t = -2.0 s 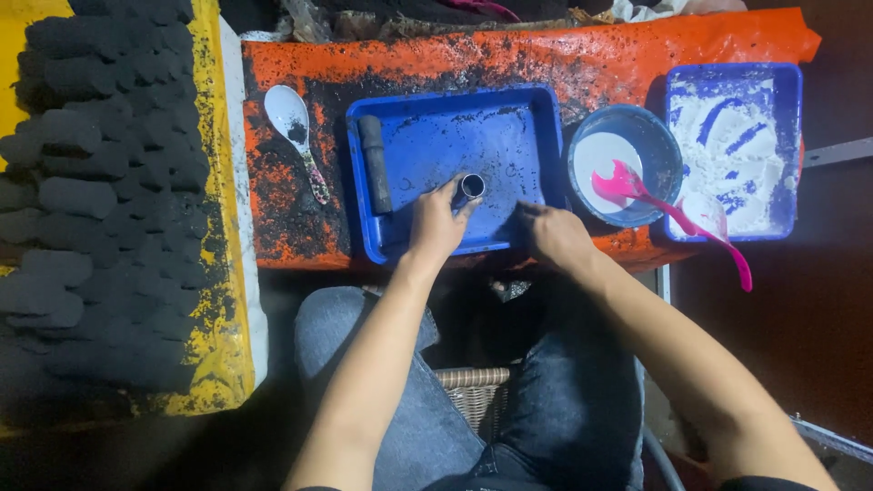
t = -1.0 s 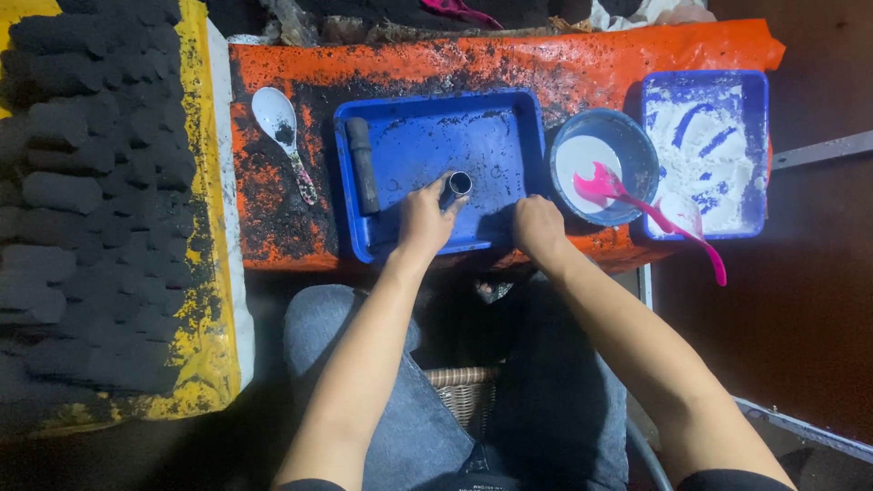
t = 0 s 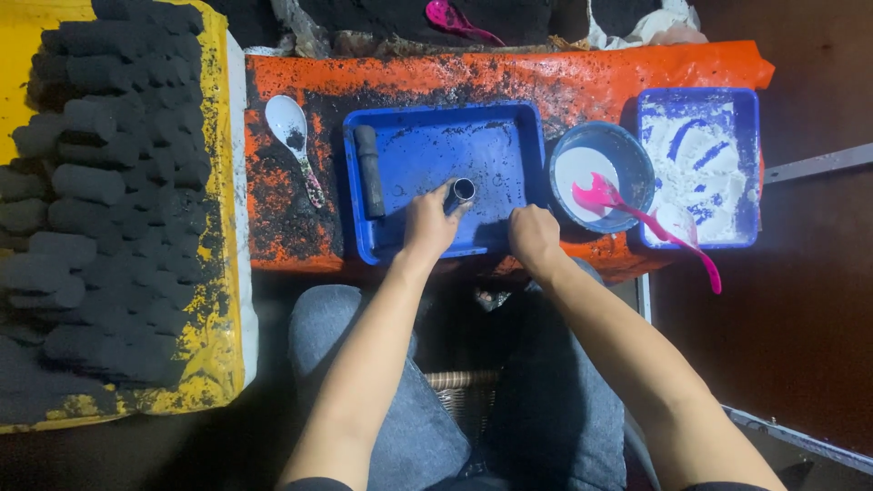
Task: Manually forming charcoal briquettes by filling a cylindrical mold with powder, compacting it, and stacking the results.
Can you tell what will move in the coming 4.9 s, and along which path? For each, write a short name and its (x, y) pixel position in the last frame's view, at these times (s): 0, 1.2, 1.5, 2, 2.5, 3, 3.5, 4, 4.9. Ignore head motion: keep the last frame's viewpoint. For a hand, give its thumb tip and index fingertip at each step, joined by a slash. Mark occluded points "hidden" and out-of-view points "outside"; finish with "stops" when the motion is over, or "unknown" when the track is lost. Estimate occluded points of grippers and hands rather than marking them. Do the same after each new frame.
right hand: (522, 229)/(520, 232) (518, 232)/(516, 234) (517, 231)/(515, 232) (518, 232)/(515, 233) (518, 232)/(515, 233) (518, 232)/(514, 232) (505, 228)/(507, 223) (505, 173)/(504, 170) (465, 180)/(468, 172)

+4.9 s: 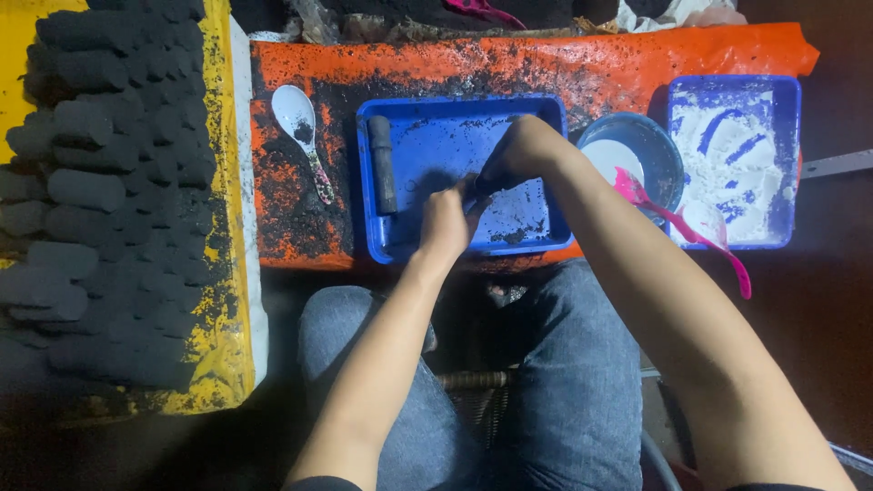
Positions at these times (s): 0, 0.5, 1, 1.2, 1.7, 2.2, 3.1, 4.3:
right hand: (482, 177)/(485, 168) (491, 166)/(484, 162) (512, 246)/(516, 236) (513, 264)/(515, 251) (492, 225)/(486, 206) (527, 236)/(543, 238) (508, 227)/(499, 211) (539, 224)/(545, 231)

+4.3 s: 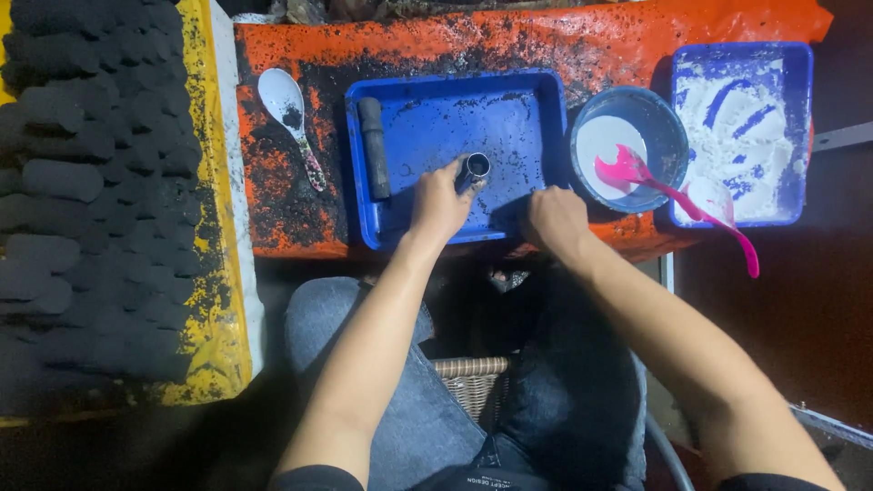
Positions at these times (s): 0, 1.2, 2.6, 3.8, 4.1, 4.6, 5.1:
left hand: (476, 187)/(469, 165) (478, 189)/(468, 168) (475, 189)/(466, 166) (465, 193)/(465, 165) (467, 191)/(467, 158) (459, 204)/(463, 162) (464, 198)/(473, 153)
right hand: (538, 207)/(544, 213) (530, 210)/(528, 210) (516, 209)/(517, 207) (485, 183)/(477, 180) (488, 195)/(478, 172) (481, 205)/(469, 188) (485, 200)/(471, 182)

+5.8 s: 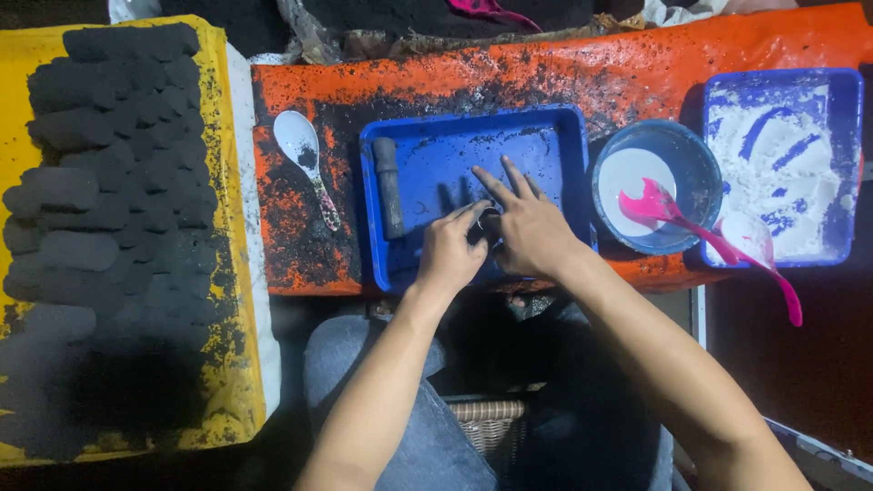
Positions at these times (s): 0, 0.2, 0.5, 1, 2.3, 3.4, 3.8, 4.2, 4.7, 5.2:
left hand: (481, 237)/(490, 201) (481, 236)/(489, 201) (480, 237)/(487, 200) (475, 235)/(485, 202) (480, 238)/(490, 200) (488, 230)/(493, 200) (496, 228)/(493, 203) (483, 231)/(491, 199) stops
right hand: (504, 248)/(489, 233) (500, 244)/(487, 227) (505, 245)/(489, 223) (510, 240)/(494, 216) (500, 251)/(492, 227) (496, 246)/(489, 215) (503, 256)/(493, 221) (497, 257)/(486, 230) (500, 254)/(491, 225) (502, 254)/(488, 222)

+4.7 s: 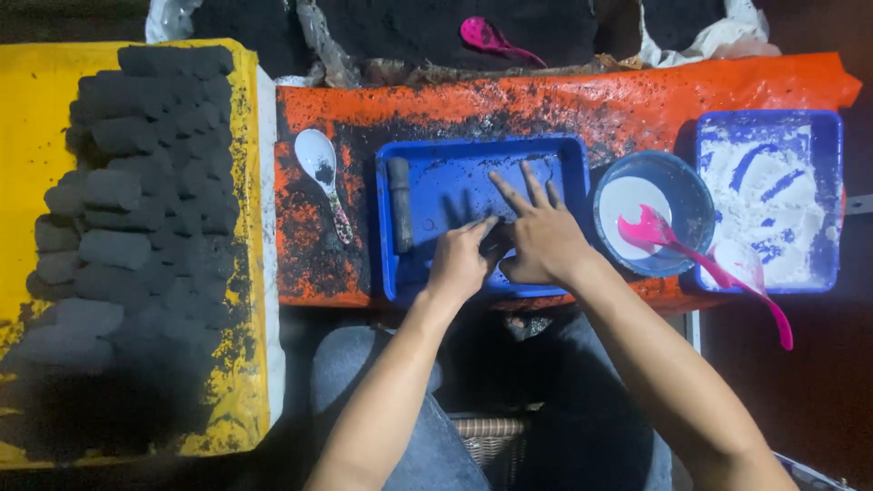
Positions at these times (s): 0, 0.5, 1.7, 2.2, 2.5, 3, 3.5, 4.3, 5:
dark gray tamping rod: (401, 205) (401, 205) (427, 161) (540, 216) (547, 229) (537, 230) (542, 239) (546, 236) (528, 232)
left hand: (493, 248)/(498, 221) (493, 246)/(500, 212) (436, 174)/(417, 179) (542, 213)/(505, 207) (546, 231)/(514, 224) (535, 234)/(510, 225) (541, 242)/(528, 221) (550, 232)/(530, 193) (533, 243)/(516, 210)
right hand: (509, 268)/(500, 240) (512, 267)/(498, 238) (489, 250)/(496, 226) stops

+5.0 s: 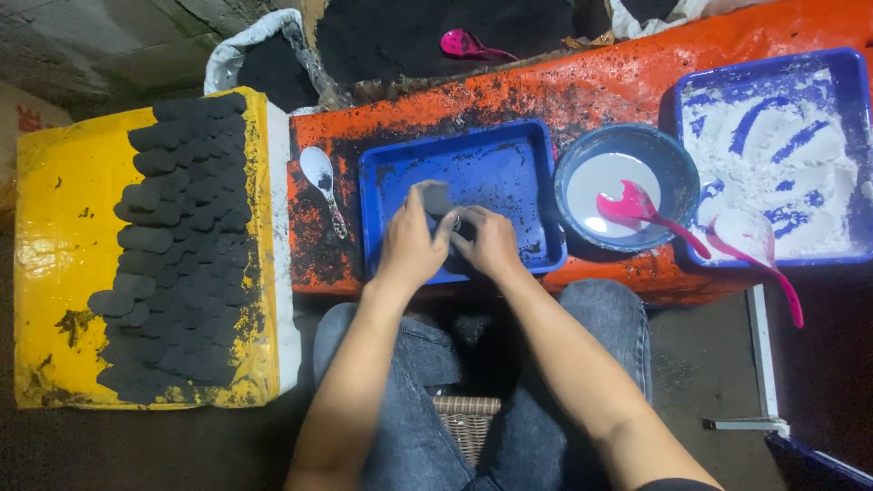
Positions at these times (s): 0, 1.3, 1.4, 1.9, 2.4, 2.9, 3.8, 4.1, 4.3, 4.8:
dark gray tamping rod: (439, 206) hidden hidden hidden hidden (454, 175) (455, 153) (463, 160) stops
left hand: (456, 217)/(438, 189) (502, 143)/(459, 157) (505, 146)/(461, 158) (497, 144)/(463, 158) (496, 146)/(462, 164) (458, 137)/(464, 189) (479, 137)/(465, 175) (495, 150)/(464, 171) (495, 153)/(461, 173) (496, 149)/(459, 166)
right hand: (452, 235)/(454, 218) (436, 224)/(437, 213) (436, 224)/(438, 215) (437, 229)/(445, 224) (435, 230)/(447, 230) (437, 232)/(454, 237) stops

